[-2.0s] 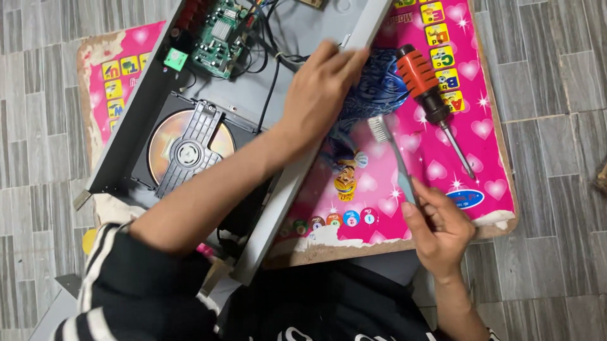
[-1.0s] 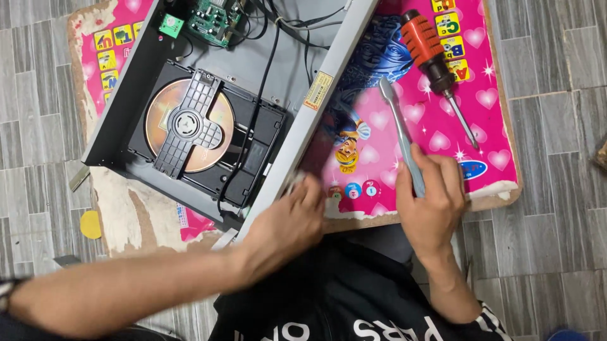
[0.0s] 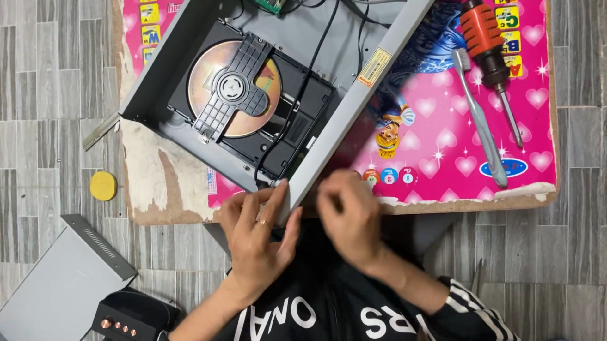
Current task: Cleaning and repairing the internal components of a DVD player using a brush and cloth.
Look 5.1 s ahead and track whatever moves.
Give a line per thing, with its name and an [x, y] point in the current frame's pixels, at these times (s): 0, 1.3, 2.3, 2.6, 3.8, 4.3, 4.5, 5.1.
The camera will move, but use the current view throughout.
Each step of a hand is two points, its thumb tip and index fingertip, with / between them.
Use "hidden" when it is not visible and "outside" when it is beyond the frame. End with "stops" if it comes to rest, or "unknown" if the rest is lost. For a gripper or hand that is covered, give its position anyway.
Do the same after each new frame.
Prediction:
open silver DVD player: [289, 43] [299, 28] [273, 26] [265, 25] [271, 40] [256, 45] [247, 56] [252, 59]
small white cloth: [355, 176] hidden [288, 130] [266, 132] [179, 205] [310, 95] [356, 42] [401, 1]
left hand: [295, 209]/[285, 182] [370, 99]/[363, 62] [301, 100]/[269, 91] [278, 81]/[247, 87] [278, 92]/[261, 80] [263, 101]/[247, 86] [248, 112]/[237, 81] [246, 116]/[229, 83]
right hand: [322, 195]/[324, 193] [323, 174]/[338, 169] [307, 128]/[299, 132] [286, 129]/[280, 130] [200, 207]/[187, 201] [323, 100]/[317, 91] [368, 43]/[363, 31] [411, 0]/[409, 21]

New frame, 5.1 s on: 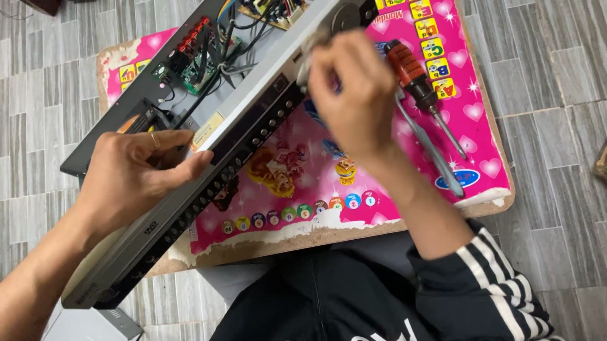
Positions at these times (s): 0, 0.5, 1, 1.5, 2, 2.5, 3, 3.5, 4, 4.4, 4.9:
open silver DVD player: [213, 114] [211, 115] [214, 115] [217, 119] [222, 134] [215, 142] [218, 141] [214, 145] [230, 139] [234, 135] [232, 145]
small white cloth: [311, 55] [354, 24] [361, 24] [377, 10] [370, 39] [385, 73] [376, 70] [376, 70] [278, 198] [240, 217] [270, 207]
left hand: [203, 163]/[189, 137] [203, 167]/[187, 138] [200, 163]/[183, 135] [201, 169]/[189, 141] [215, 186]/[209, 165] [256, 204]/[245, 197] [272, 210]/[262, 198] [250, 215]/[245, 188] [121, 129]/[121, 123] [140, 137]/[138, 135] [129, 192]/[131, 187]
right hand: [321, 53]/[320, 69] [365, 10]/[375, 15] [364, 35]/[367, 31] [384, 11]/[384, 6] [374, 38]/[370, 27] [388, 76]/[383, 63] [384, 79]/[378, 72] [387, 80]/[380, 65] [290, 205]/[273, 191] [269, 229]/[246, 212] [297, 213]/[280, 202]

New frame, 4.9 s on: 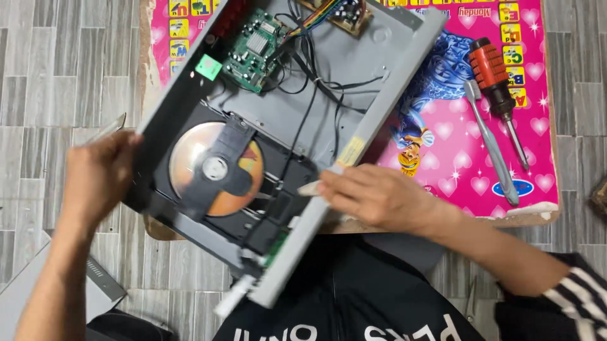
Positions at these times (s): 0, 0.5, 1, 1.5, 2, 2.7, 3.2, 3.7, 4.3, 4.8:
open silver DVD player: [285, 114] [327, 102] [330, 101] [341, 100] [343, 92] [317, 124] [290, 111] [307, 105] [304, 101] [304, 100]
small white cloth: [311, 189] [416, 91] [412, 206] [449, 256] [450, 248] [476, 173] [496, 116] [451, 157] [436, 160] [423, 180]
left hand: [132, 142]/[133, 136] [227, 188]/[227, 181] [236, 178]/[227, 170] [250, 59]/[250, 51] [251, 21]/outside [188, 54]/[189, 55] [155, 113]/[131, 115] [336, 255]/[338, 230] [338, 249]/[338, 232] [337, 249]/[338, 230]
right hand: [339, 199]/[324, 185] [443, 104]/[417, 91] [439, 220]/[417, 211] [435, 281]/[452, 261] [419, 268]/[448, 244] [463, 216]/[467, 200] [498, 140]/[495, 110] [453, 169]/[453, 157] [431, 177]/[435, 165] [427, 183]/[427, 174]

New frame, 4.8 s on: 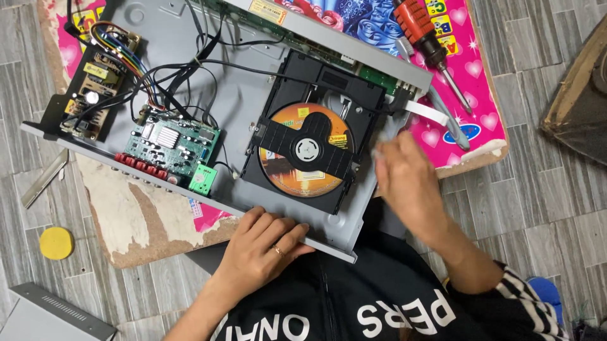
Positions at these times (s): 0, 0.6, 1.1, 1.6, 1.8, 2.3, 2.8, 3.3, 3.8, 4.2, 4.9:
open silver DVD player: [237, 102] [233, 107] [234, 106] [234, 107] [234, 110] [232, 108] [235, 107] [235, 108] [234, 109] [233, 111] [229, 116]
small white cloth: [377, 153] [339, 142] [347, 111] [362, 98] [315, 81] [297, 76] [280, 100] [252, 150] [256, 122] [246, 157] [268, 207]
left hand: [310, 241]/[305, 222] [310, 241]/[309, 208] [311, 236]/[303, 197] [314, 239]/[302, 201] [314, 241]/[303, 201] [319, 245]/[303, 201] [321, 245]/[304, 199] [320, 244]/[305, 201] [321, 247]/[305, 202] [317, 243]/[303, 201] [304, 249]/[288, 229]
right hand: [382, 156]/[380, 147] [350, 144]/[342, 136] [360, 110]/[362, 113] [374, 95]/[367, 96] [322, 70]/[320, 75] [299, 70]/[302, 72] [287, 85]/[288, 89] [259, 139]/[258, 143] [269, 117]/[262, 116] [255, 148]/[252, 147] [269, 203]/[281, 206]

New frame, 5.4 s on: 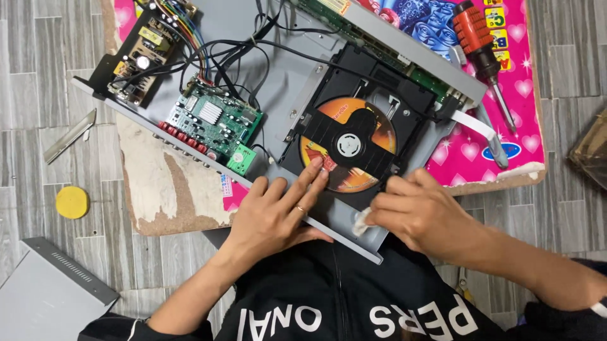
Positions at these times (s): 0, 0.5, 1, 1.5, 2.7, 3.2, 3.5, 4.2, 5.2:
small white cloth: [362, 222] [382, 195] [380, 168] [379, 188] [411, 173] [424, 140] [394, 192] [444, 175] [409, 41]
right hand: [370, 221]/[380, 221] [393, 196]/[395, 195] [393, 169]/[390, 166] [391, 186]/[395, 187] [423, 179]/[416, 174] [423, 152]/[424, 144] [399, 195]/[398, 192] [450, 173]/[443, 166] [409, 45]/[410, 37]

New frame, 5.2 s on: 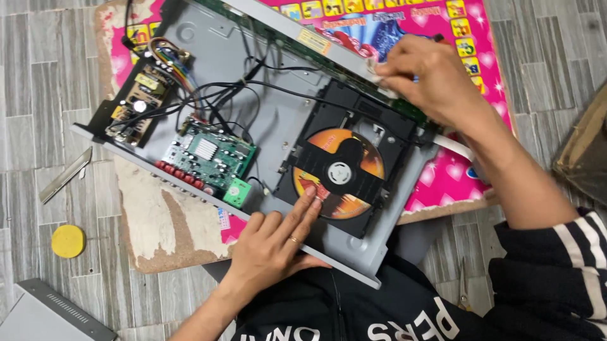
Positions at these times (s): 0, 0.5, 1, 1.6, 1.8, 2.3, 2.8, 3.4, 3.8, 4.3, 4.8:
open silver DVD player: [272, 121] [276, 131] [279, 134] [272, 129] [272, 129] [273, 128] [231, 168] [259, 124] [256, 113] [265, 110] [264, 110]
small white cloth: [381, 76] [268, 28] outside [341, 42] [429, 91] [423, 101] [391, 55] [357, 5] [346, 69] [329, 173] [432, 138]
left hand: [331, 252]/[314, 197] [335, 255]/[315, 201] [332, 260]/[313, 202] [305, 261]/[279, 202] [93, 160]/[28, 137] [78, 125]/[83, 116] [40, 234]/[35, 215] [116, 255]/[63, 259] [144, 241]/[108, 222] [167, 242]/[133, 227] [165, 241]/[132, 227]
right hand: [382, 79]/[382, 72] [267, 32]/[271, 27] outside [345, 40]/[351, 35] [426, 103]/[425, 91] [416, 113]/[423, 99] [353, 97]/[359, 81] [357, 26]/[361, 14] unknown

